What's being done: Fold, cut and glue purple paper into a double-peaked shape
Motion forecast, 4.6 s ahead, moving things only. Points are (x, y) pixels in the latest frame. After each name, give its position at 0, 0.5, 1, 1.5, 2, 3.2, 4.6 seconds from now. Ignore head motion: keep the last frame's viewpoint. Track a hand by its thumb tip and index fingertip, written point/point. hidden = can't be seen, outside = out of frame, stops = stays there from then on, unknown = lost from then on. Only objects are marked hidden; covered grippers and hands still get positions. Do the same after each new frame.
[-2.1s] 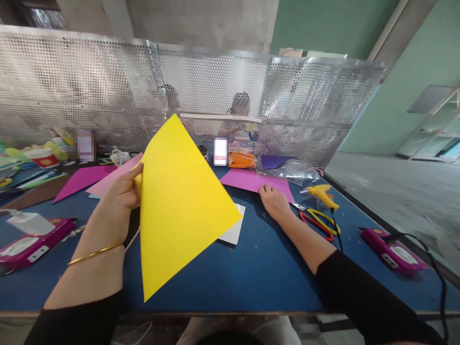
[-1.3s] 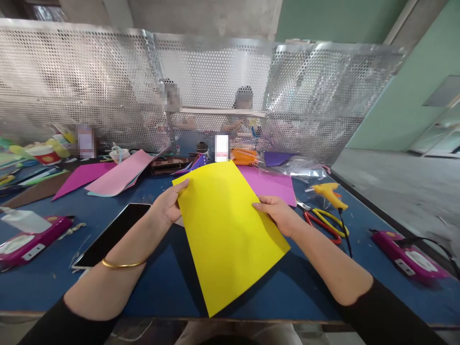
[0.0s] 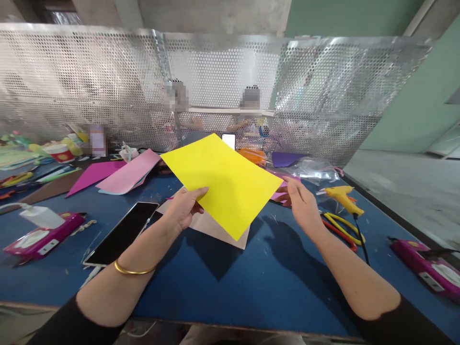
yellow paper sheet: (224, 180) (226, 181) (251, 188) (272, 144) (239, 165) (273, 327) (265, 254)
left hand: (209, 190)/(210, 183) (213, 190)/(213, 184) (207, 172)/(220, 180) (205, 175)/(204, 169) (221, 187)/(221, 186) (218, 301)/(240, 290) (226, 251)/(225, 229)
right hand: (286, 181)/(280, 177) (272, 198)/(266, 183) (281, 192)/(275, 184) (296, 179)/(296, 171) (265, 198)/(264, 190) (312, 322)/(294, 282) (298, 256)/(300, 253)

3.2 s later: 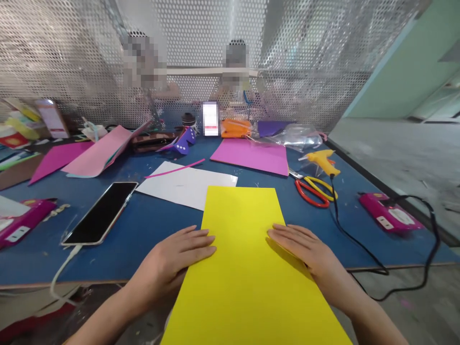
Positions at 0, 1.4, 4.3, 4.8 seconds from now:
yellow paper sheet: (248, 273) (244, 218) (240, 222) (239, 222)
left hand: (200, 261)/(219, 250) (207, 220)/(207, 201) (213, 226)/(213, 207) (222, 249)/(213, 203)
right hand: (282, 265)/(269, 238) (274, 216)/(276, 214) unknown

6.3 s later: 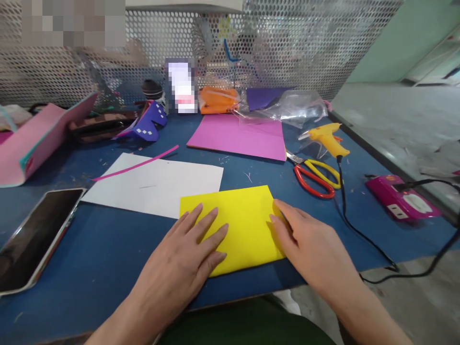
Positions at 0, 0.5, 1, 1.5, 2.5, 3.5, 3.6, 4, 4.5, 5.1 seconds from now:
yellow paper sheet: (230, 228) (234, 224) (233, 221) (230, 223) (235, 223) (239, 224) (240, 224) (241, 224) (239, 222) (234, 225)
left hand: (220, 252)/(229, 229) (220, 252)/(229, 229) (223, 258)/(228, 228) (223, 257)/(226, 226) (224, 257)/(227, 228) (204, 244)/(225, 231) (202, 243)/(225, 231) (202, 243)/(224, 233) (201, 241)/(223, 232) (188, 240)/(223, 230)
right hand: (279, 217)/(277, 200) (234, 301)/(225, 254) (238, 307)/(232, 254) (255, 307)/(250, 254) (248, 306)/(239, 266) (204, 327)/(195, 281) (199, 328)/(191, 283) (186, 334)/(178, 285) (180, 340)/(174, 284) (269, 294)/(269, 258)

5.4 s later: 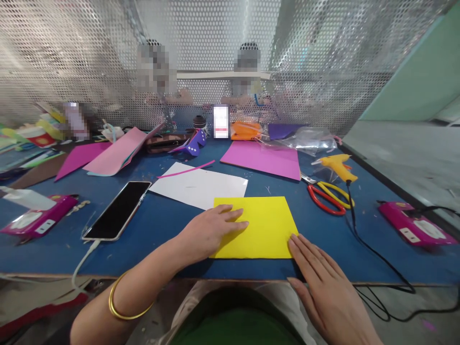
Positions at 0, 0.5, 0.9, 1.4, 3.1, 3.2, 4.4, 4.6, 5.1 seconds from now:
purple paper glasses with white diamonds: (192, 144) (192, 144) (192, 144) (192, 144) (193, 142) (190, 142) (202, 148) stops
left hand: (218, 231)/(245, 226) (253, 257)/(259, 233) (265, 283)/(264, 237) (229, 293)/(237, 249) (199, 140)/(194, 137) (195, 141)/(191, 140) unknown
right hand: (287, 279)/(292, 242) (288, 278)/(296, 241) (269, 277)/(272, 234) (262, 278)/(270, 234) (248, 208)/(244, 190) stops

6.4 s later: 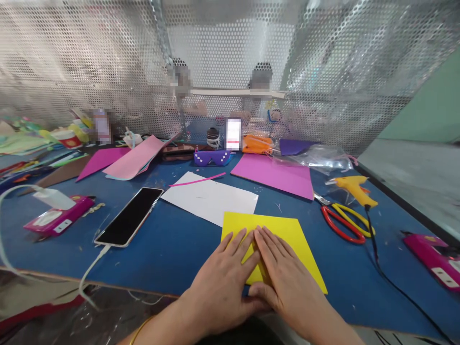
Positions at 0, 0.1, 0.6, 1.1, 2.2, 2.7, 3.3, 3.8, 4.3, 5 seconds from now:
yellow paper sheet: (267, 247) (268, 248) (266, 246) (265, 245) (262, 246) (267, 243) (270, 248) (272, 248) (271, 250) (289, 230)
left hand: (270, 304)/(267, 245) (268, 305)/(267, 245) (265, 301)/(267, 244) (259, 297)/(262, 247) (270, 315)/(277, 276) (266, 310)/(278, 274) (279, 326)/(285, 284) (274, 319)/(275, 283) (223, 322)/(235, 281) (204, 243)/(218, 231)
right hand: (248, 280)/(251, 234) (248, 280)/(252, 232) (245, 281)/(260, 233) (242, 281)/(250, 233) (276, 294)/(291, 248) (267, 328)/(271, 274) (294, 323)/(299, 278) (302, 321)/(304, 283) (305, 321)/(300, 284) (340, 274)/(324, 259)

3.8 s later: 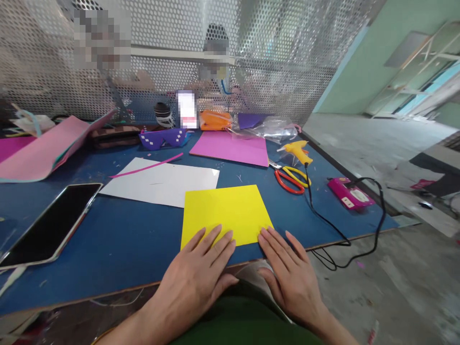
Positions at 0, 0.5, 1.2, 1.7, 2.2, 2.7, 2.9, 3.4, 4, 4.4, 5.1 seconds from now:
yellow paper sheet: (226, 215) (225, 217) (222, 185) (215, 143) (208, 138) stops
purple triangular paper: (249, 121) (249, 121) (249, 121) (249, 121) (245, 120) (252, 66) (246, 102) (222, 179) (220, 182) (219, 183) (219, 185)
left hand: (236, 272)/(236, 244) (192, 293)/(199, 255) (148, 228)/(164, 212) (173, 198)/(177, 192) (172, 200)/(180, 196) (167, 192)/(174, 187) (167, 177)/(172, 176) (189, 158)/(186, 151) (192, 166)/(182, 164) stops
right hand: (260, 265)/(259, 236) (262, 264)/(257, 238) (281, 219)/(270, 212) (236, 160)/(239, 160) (243, 130)/(243, 121) (269, 70)/(269, 67) (287, 63)/(287, 56) (243, 146)/(239, 144) (237, 153)/(233, 152) stops

